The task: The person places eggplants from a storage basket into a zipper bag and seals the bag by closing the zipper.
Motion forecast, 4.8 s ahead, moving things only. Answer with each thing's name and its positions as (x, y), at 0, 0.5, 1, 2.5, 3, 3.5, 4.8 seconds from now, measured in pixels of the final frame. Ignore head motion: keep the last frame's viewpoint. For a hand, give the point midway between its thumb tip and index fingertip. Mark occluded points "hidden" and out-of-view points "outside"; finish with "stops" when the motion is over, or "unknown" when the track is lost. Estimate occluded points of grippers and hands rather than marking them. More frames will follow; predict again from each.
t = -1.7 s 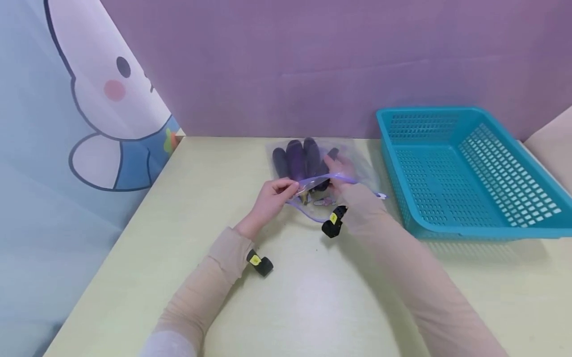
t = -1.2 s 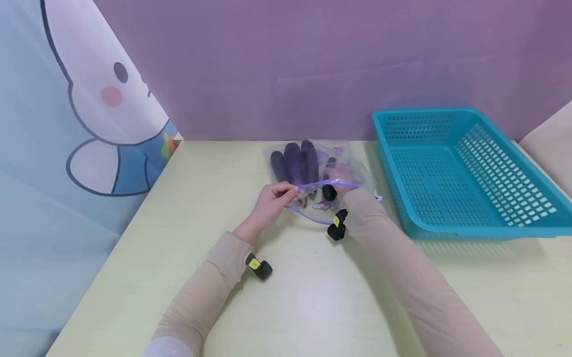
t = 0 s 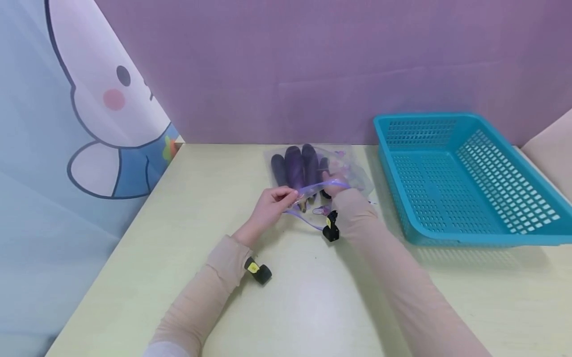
left hand: (297, 196) (297, 196) (297, 196) (286, 192) (281, 187) (279, 185) (276, 165)
right hand: (327, 167) (331, 169) (324, 174) (336, 210) (357, 210) (365, 207) (373, 199)

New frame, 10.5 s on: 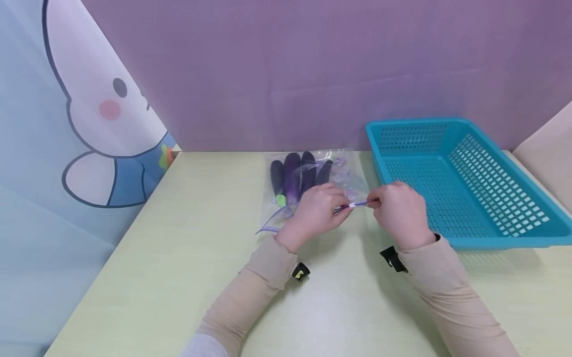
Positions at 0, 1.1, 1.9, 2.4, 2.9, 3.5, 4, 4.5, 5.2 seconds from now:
left hand: (349, 207) (342, 210) (338, 210) (335, 208) (332, 206) (329, 207) (327, 207) (326, 207) (323, 210)

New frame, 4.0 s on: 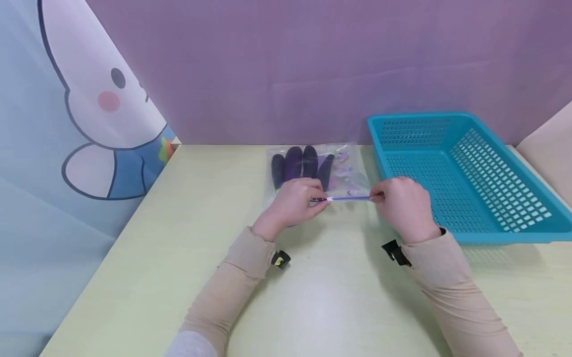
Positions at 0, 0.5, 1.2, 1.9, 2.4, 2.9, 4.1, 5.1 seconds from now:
left hand: (328, 202) (326, 202) (324, 205) (320, 205) (316, 204) (313, 206) (306, 205) (300, 203)

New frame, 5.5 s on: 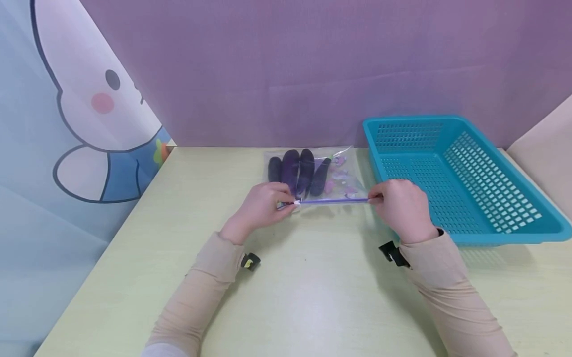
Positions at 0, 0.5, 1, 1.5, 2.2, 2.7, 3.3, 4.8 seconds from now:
left hand: (294, 205) (292, 205) (288, 205) (286, 204) (281, 202) (277, 202) (274, 200) (264, 197)

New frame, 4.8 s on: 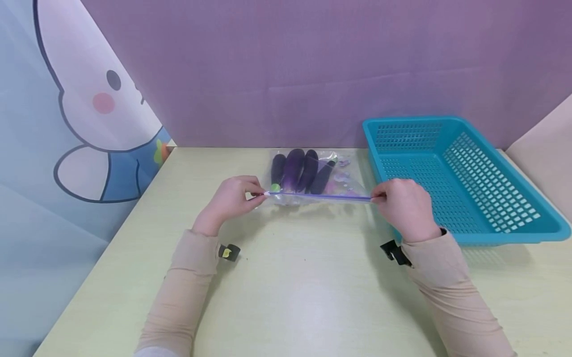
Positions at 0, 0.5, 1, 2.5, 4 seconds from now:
right hand: (372, 198) (373, 197) (374, 197) (374, 197) (370, 220)

